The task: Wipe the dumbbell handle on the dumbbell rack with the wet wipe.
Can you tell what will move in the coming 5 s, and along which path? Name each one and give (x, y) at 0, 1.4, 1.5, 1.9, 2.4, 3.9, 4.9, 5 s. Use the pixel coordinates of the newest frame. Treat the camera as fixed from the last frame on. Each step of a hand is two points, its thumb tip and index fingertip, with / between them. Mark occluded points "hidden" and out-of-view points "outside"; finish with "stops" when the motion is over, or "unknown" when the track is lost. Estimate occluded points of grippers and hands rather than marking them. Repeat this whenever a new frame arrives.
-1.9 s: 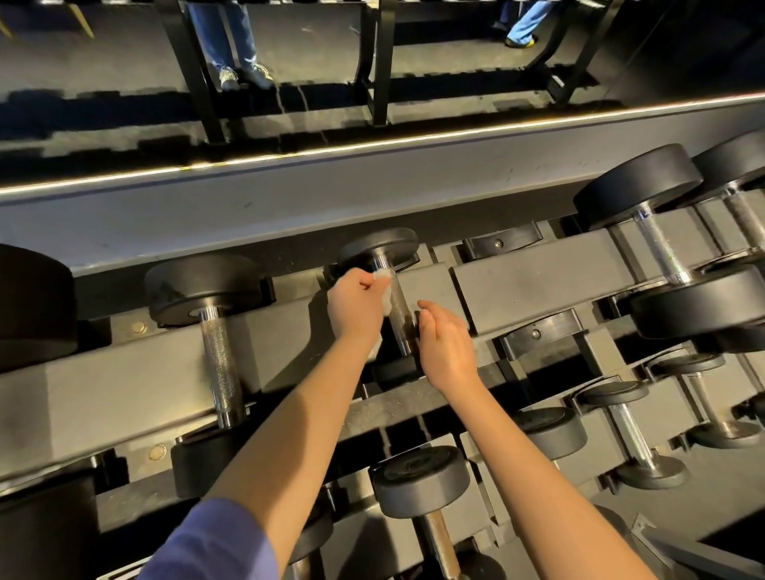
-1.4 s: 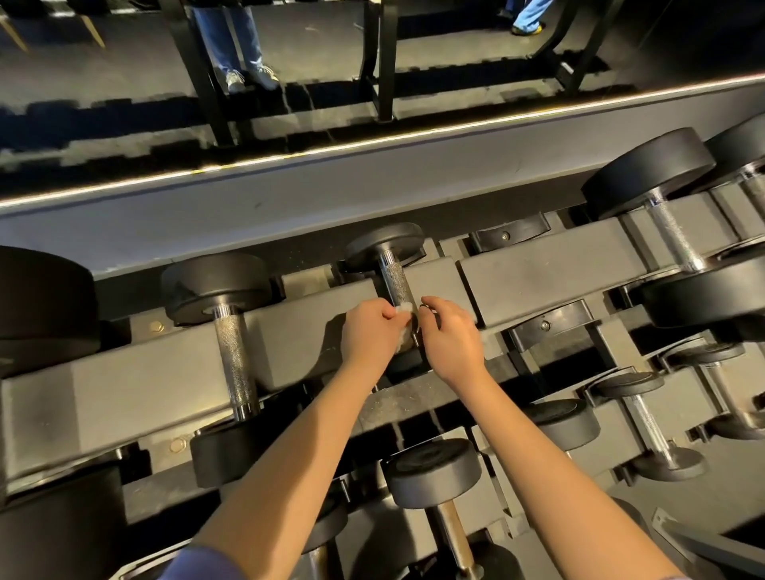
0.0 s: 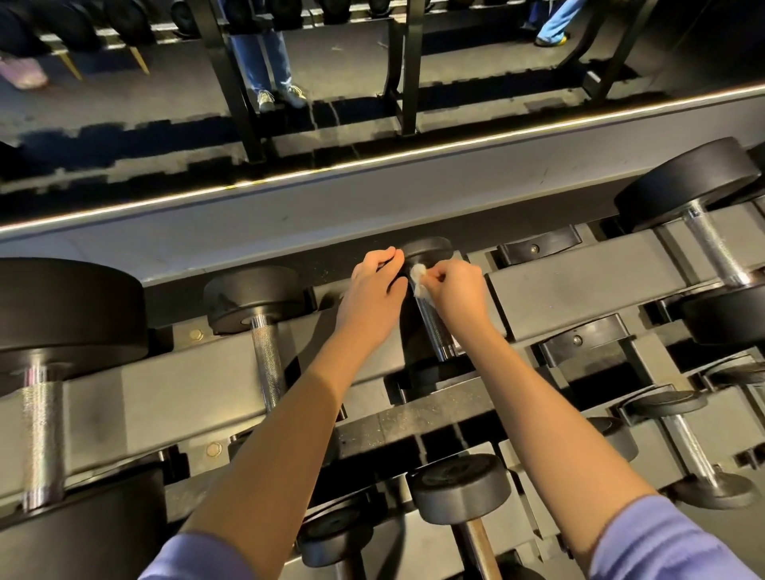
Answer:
small white wet wipe: (418, 277) (487, 487) (491, 517) (508, 560) (493, 563) (477, 530) (466, 534) (468, 533)
left hand: (400, 272)/(396, 240) (429, 482)/(435, 460) (436, 502)/(442, 476) (450, 529)/(452, 487) (453, 531)/(448, 490) (458, 535)/(450, 493) (463, 527)/(464, 541) (466, 528)/(466, 546)
right hand: (427, 274)/(426, 287) (495, 482)/(496, 491) (500, 512)/(502, 526) (506, 563)/(507, 575) (500, 561)/(497, 566) (479, 526)/(480, 530) (515, 572)/(510, 547) (517, 572)/(507, 555)

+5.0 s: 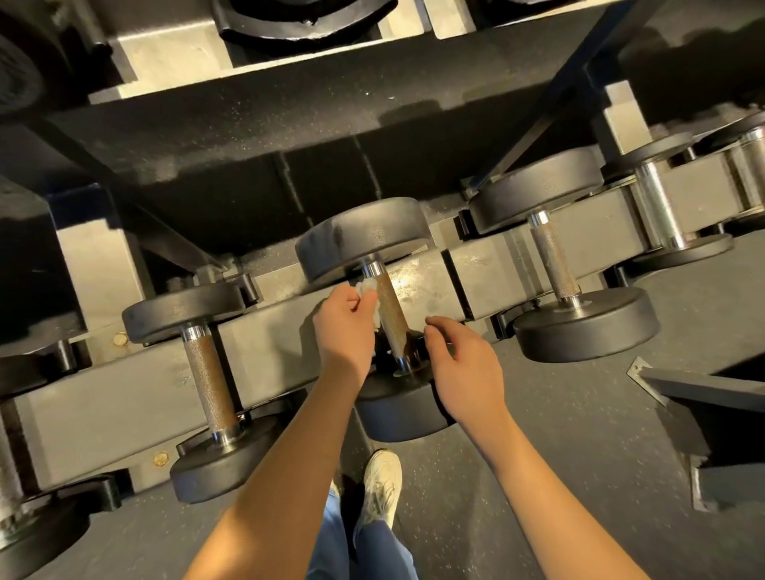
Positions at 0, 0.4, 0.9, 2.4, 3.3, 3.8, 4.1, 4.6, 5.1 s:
small white wet wipe: (371, 294) (376, 306) (392, 344) (518, 295) (557, 262) (569, 279) (557, 228) (583, 281) (570, 266)
left hand: (368, 289)/(368, 310) (374, 295)/(372, 312) (396, 328)/(382, 345) (522, 285)/(513, 293) (553, 255)/(554, 269) (564, 271)/(566, 284) (558, 226)/(557, 241) (573, 267)/(575, 286) (546, 199)/(538, 160)
right hand: (430, 324)/(422, 316) (434, 325)/(420, 333) (442, 328)/(431, 347) (561, 310)/(585, 278) (620, 273)/(583, 271) (620, 271)/(583, 275) (622, 271)/(582, 276) (601, 275)/(581, 269) (572, 270)/(574, 271)

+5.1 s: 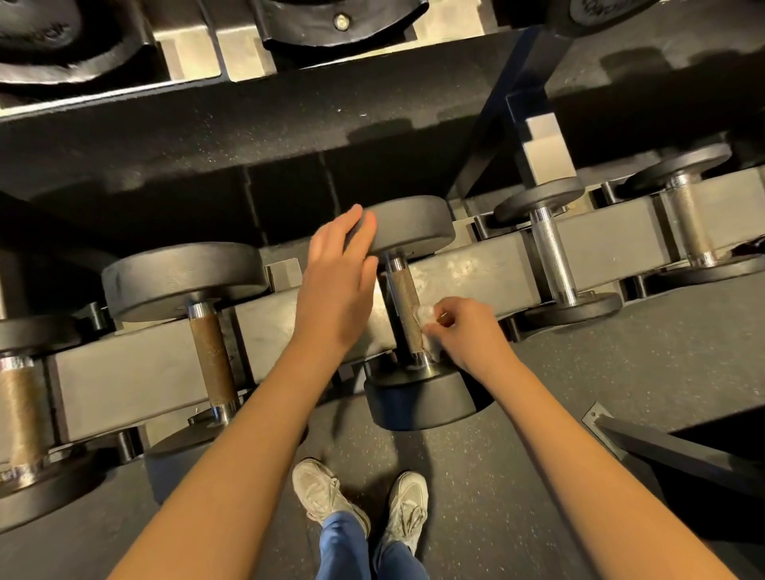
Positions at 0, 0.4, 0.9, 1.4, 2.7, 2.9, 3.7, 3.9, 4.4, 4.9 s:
small white wet wipe: (426, 318) (410, 276) (410, 302) (417, 298) (546, 265) (572, 257) (552, 215) (560, 243) (557, 238) (550, 262)
left hand: (368, 252)/(365, 208) (366, 253)/(363, 212) (363, 250)/(362, 207) (365, 251)/(363, 209) (480, 248)/(475, 227) (521, 232)/(525, 192) (544, 211)/(540, 177) (544, 211)/(540, 177) (538, 211)/(536, 178) (536, 208)/(537, 180)
right hand: (427, 323)/(431, 324) (408, 273)/(411, 279) (410, 310)/(416, 312) (417, 297)/(423, 306) (545, 263)/(552, 273) (574, 253)/(583, 263) (553, 213)/(547, 228) (559, 242)/(566, 264) (558, 236)/(560, 237) (556, 261)/(563, 267)

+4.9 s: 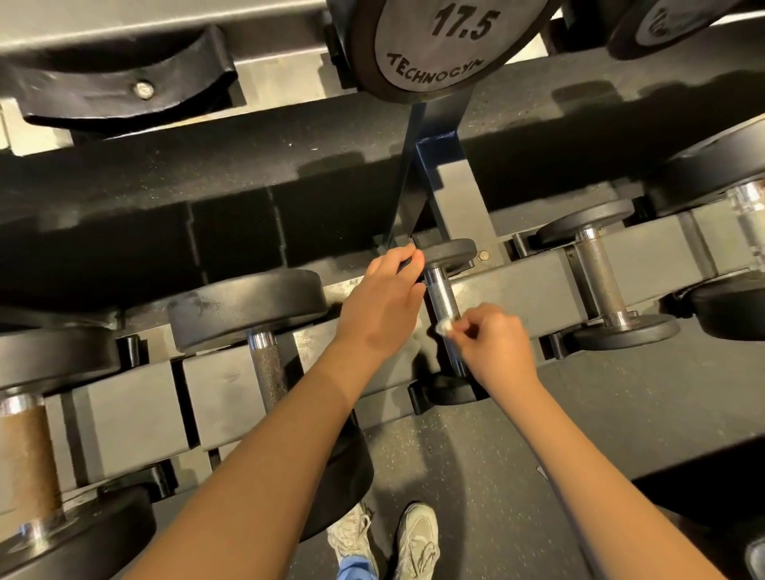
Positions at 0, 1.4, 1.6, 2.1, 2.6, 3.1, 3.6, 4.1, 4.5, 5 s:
small white wet wipe: (445, 328) (439, 274) (450, 295) (468, 338) (435, 298) (452, 344) (450, 312) (463, 352) (441, 346) (345, 92)
left hand: (414, 275)/(419, 242) (417, 277)/(419, 238) (419, 277)/(420, 239) (459, 324)/(462, 309) (430, 280)/(434, 298) (457, 330)/(455, 340) (449, 306)/(449, 324) (462, 339)/(457, 357) (434, 324)/(432, 332) (321, 38)/(302, 39)
right hand: (451, 327)/(458, 333) (445, 266)/(445, 277) (447, 293)/(452, 305) (472, 327)/(469, 325) (479, 345)/(473, 331) (489, 341)/(467, 339) (495, 341)/(465, 342) (487, 349)/(470, 360) (507, 340)/(489, 333) outside

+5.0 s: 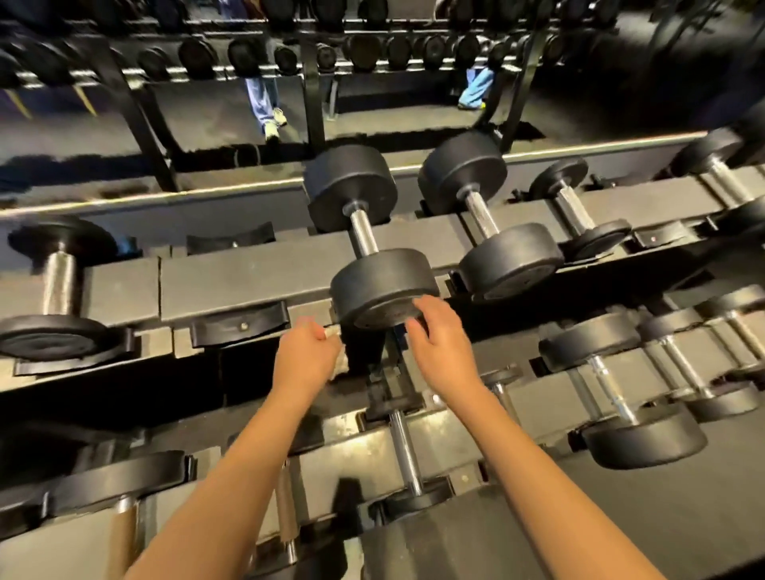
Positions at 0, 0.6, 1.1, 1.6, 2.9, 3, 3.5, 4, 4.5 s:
small white wet wipe: (338, 356) (343, 233) (356, 229) (358, 227) (362, 240) (357, 232) (368, 261) (368, 233) (372, 235)
left hand: (331, 335)/(324, 342) (340, 220)/(332, 222) (354, 221)/(350, 226) (356, 217)/(355, 227) (366, 228)/(357, 237) (362, 218)/(354, 228) (371, 258)/(359, 264) (365, 222)/(366, 232) (336, 176)/(335, 161)
right hand: (410, 317)/(410, 311) (378, 246)/(390, 240) (378, 244)/(387, 239) (378, 247)/(389, 243) (376, 240)/(387, 247) (377, 242)/(386, 248) (377, 242)/(386, 248) (374, 234)/(368, 233) (375, 241)/(380, 241)

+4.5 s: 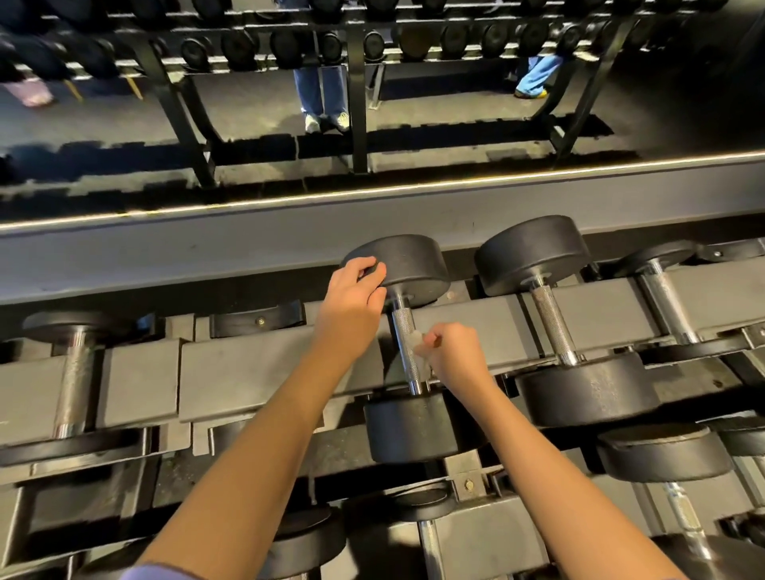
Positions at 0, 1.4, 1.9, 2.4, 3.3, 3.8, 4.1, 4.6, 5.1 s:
small white wet wipe: (417, 343) (418, 342) (493, 319) (551, 310) (556, 313) (556, 318) (561, 328) (546, 283) (572, 324)
left hand: (379, 281)/(380, 257) (392, 292)/(381, 254) (436, 286)/(424, 246) (526, 286)/(526, 245) (523, 280)/(528, 239) (525, 277)/(525, 238) (526, 280)/(526, 239) (524, 281)/(526, 240) (546, 310)/(544, 306)
right hand: (419, 348)/(425, 356) (417, 349)/(430, 351) (494, 317)/(496, 319) (557, 311)/(559, 317) (557, 315)/(571, 324) (560, 321)/(564, 328) (563, 332)/(570, 334) (550, 284)/(556, 296) (576, 315)/(569, 315)

